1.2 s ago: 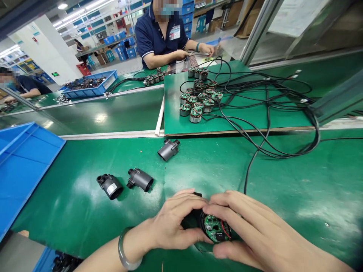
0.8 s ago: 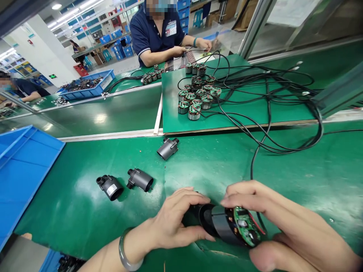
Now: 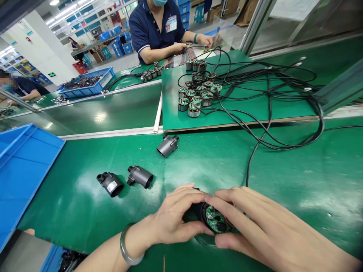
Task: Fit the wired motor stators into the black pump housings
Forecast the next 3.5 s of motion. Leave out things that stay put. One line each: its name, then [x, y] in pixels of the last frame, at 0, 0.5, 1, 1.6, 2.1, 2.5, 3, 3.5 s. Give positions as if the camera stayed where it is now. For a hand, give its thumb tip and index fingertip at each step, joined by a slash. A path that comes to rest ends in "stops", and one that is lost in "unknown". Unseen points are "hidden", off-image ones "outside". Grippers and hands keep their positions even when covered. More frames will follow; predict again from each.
black pump housing: [197, 212] [194, 210] [193, 211] [193, 208] [189, 208] [189, 207] [192, 204] [193, 204]
wired motor stator with green circuit board: [217, 218] [216, 218] [209, 214] [205, 208] [201, 206] stops
left hand: [220, 242]/[212, 200] [217, 238]/[204, 198] [213, 235]/[201, 199] [199, 225]/[210, 222] [198, 219]/[209, 222] [202, 223]/[209, 220] [216, 232]/[206, 220] [213, 226]/[201, 218]
right hand: [221, 239]/[205, 202] [215, 231]/[199, 198] [212, 216]/[203, 198] [211, 201]/[202, 208] [207, 196]/[201, 205] [205, 193]/[202, 205] [206, 194]/[203, 204] [202, 189]/[204, 203]

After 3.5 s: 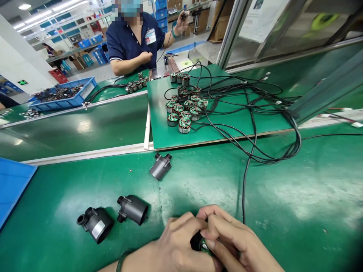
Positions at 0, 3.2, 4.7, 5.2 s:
black pump housing: [161, 167] [206, 247] [214, 252] [213, 257]
wired motor stator with green circuit board: [184, 125] [249, 265] [226, 254] [228, 258]
left hand: outside/[207, 261] outside/[228, 236] outside outside
right hand: [206, 230]/[212, 250] outside/[230, 258] [226, 236]/[224, 244] [228, 239]/[227, 251]

